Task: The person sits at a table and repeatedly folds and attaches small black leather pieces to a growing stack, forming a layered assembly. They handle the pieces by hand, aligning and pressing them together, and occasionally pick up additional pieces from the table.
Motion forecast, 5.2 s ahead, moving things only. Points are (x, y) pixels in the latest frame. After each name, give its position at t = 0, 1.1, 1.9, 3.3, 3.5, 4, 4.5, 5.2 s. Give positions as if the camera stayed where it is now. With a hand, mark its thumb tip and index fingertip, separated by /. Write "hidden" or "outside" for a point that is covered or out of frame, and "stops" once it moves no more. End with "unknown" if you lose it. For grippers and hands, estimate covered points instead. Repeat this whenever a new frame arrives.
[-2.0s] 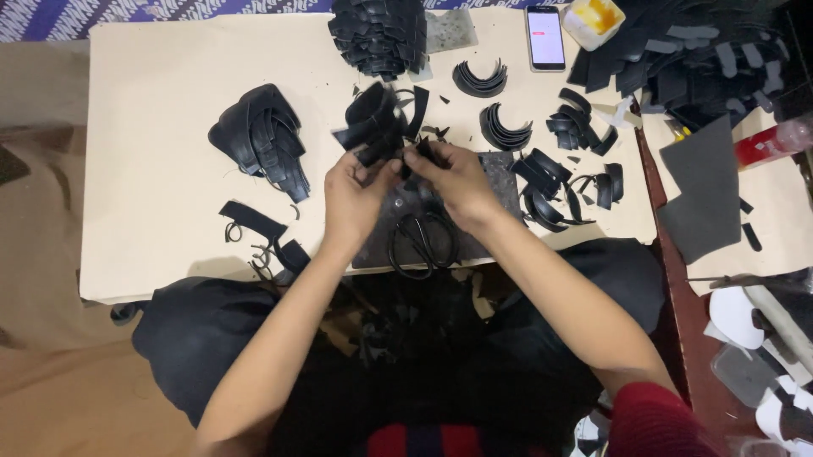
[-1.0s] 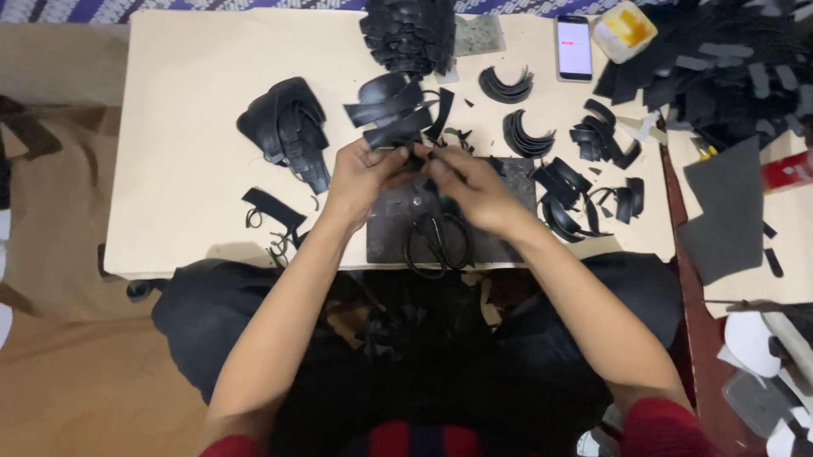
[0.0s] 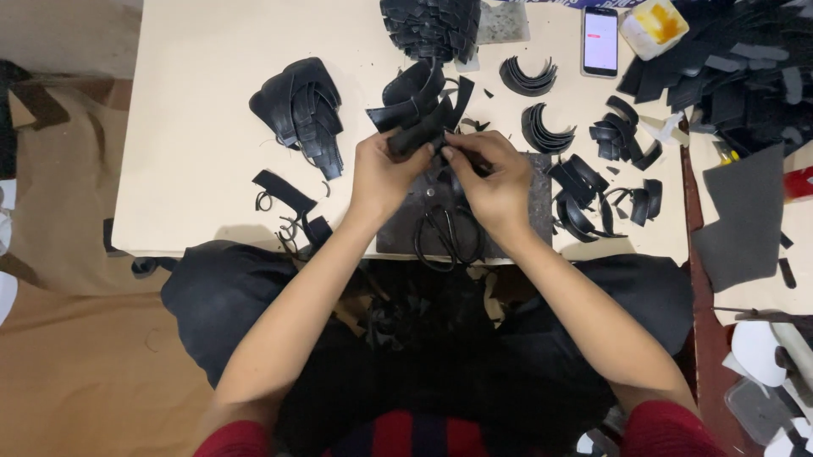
black leather sandal upper with cross straps: (414, 112) (430, 121) (427, 116) (433, 116) (434, 115) (439, 103) (456, 91) (453, 89)
left hand: (439, 145)/(432, 143) (440, 154)/(442, 160) (448, 157)/(447, 146) (440, 152)/(442, 145) (434, 153)/(442, 151) (441, 146)/(435, 133) (444, 149)/(438, 136) (429, 135)/(430, 131)
right hand: (449, 145)/(450, 135) (448, 150)/(444, 143) (453, 146)/(453, 140) (443, 155)/(441, 148) (450, 153)/(448, 145) (445, 148)/(461, 138) (457, 136)/(469, 132) (464, 133)/(459, 127)

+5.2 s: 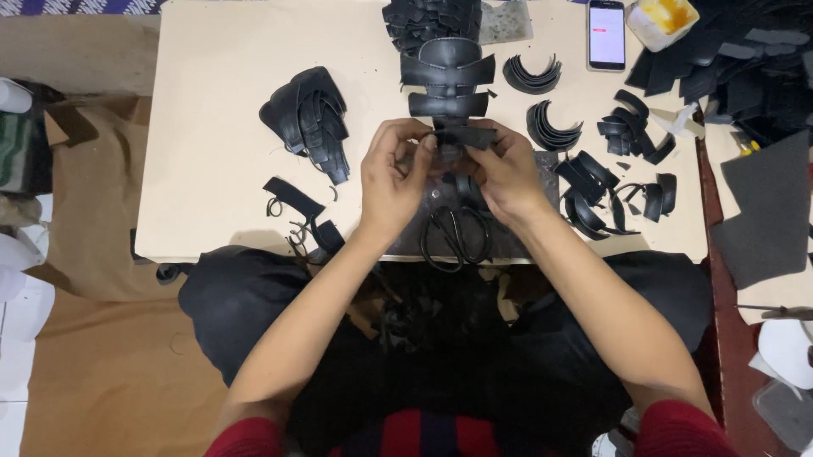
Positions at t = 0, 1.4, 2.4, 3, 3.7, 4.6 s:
black leather sandal upper with cross straps: (448, 91) (429, 99) (434, 133) (435, 148) outside hidden
left hand: (426, 138)/(426, 134) (441, 138)/(433, 136) (452, 138)/(445, 132) (456, 148)/(445, 149) (387, 138)/(394, 126) (473, 150)/(466, 138)
right hand: (463, 135)/(458, 129) (450, 140)/(449, 146) (473, 154)/(472, 171) (442, 182)/(451, 181) (453, 5)/(465, 24) (483, 138)/(487, 134)

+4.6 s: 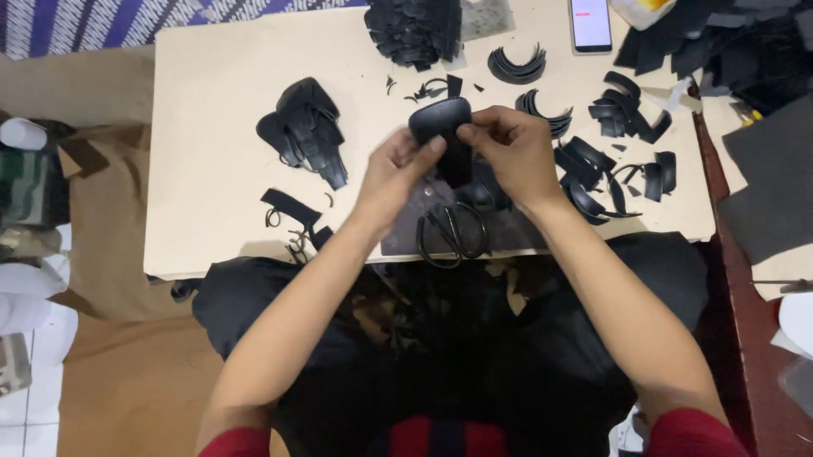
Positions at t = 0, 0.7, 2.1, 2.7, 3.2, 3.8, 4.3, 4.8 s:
tapered black leather panel: (443, 131) (430, 149) (427, 159) (406, 155) (407, 154) (397, 141) (421, 174) (414, 136)
black leather strap: (453, 88) (453, 88) (453, 88) (453, 88) (453, 88) (454, 87) (452, 94) (469, 112)
left hand: (451, 139)/(445, 129) (425, 162)/(420, 156) (424, 167)/(428, 156) (398, 152)/(404, 149) (400, 151)/(403, 151) (390, 137)/(389, 129) (418, 173)/(424, 153) (409, 143)/(405, 124)
right hand: (463, 127)/(467, 124) (439, 160)/(443, 155) (436, 163)/(435, 160) (542, 125)/(535, 127) (527, 129)/(540, 118) (418, 107)/(451, 94) (453, 92)/(472, 81) (467, 122)/(458, 132)

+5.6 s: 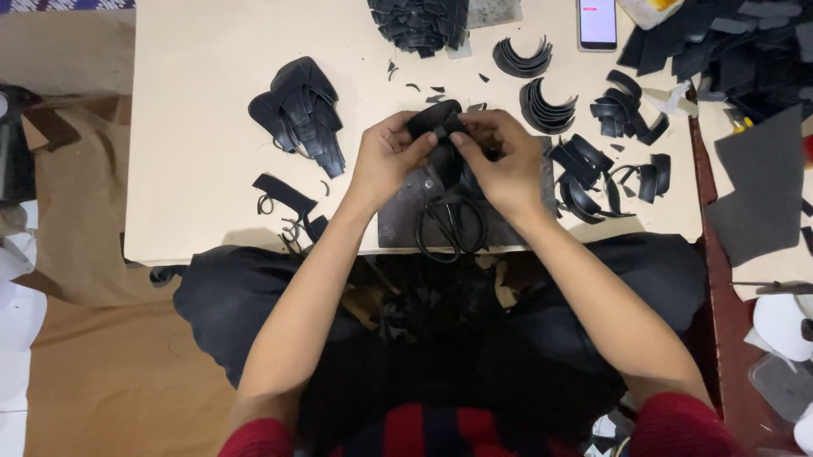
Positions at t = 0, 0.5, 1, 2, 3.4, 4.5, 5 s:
black leather strap: (467, 135) (468, 146) (478, 149) (476, 148) (487, 148) (478, 143) (482, 149)
left hand: (440, 138)/(436, 119) (430, 134)/(428, 117) (448, 146)/(450, 128) (441, 146)/(449, 126) (435, 152)/(443, 142) (438, 145)/(436, 136) (447, 152)/(448, 136)
right hand: (458, 134)/(464, 118) (451, 133)/(450, 126) (460, 143)/(465, 139) (445, 138)/(451, 132) (462, 144)/(462, 135) stops

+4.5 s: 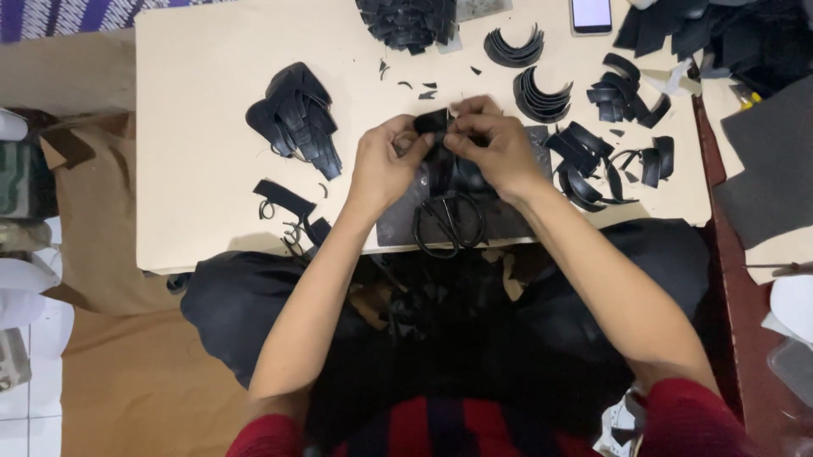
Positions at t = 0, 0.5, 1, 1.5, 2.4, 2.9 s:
left hand: (430, 142)/(428, 133) (438, 149)/(438, 133) (434, 155)/(430, 141) (435, 148)/(434, 139) (434, 149)/(438, 149) (440, 142)/(437, 134)
right hand: (441, 138)/(445, 135) (449, 144)/(449, 135) (441, 145)/(440, 137) (442, 138)/(449, 132) (438, 151)/(447, 137) (450, 143)/(459, 145)

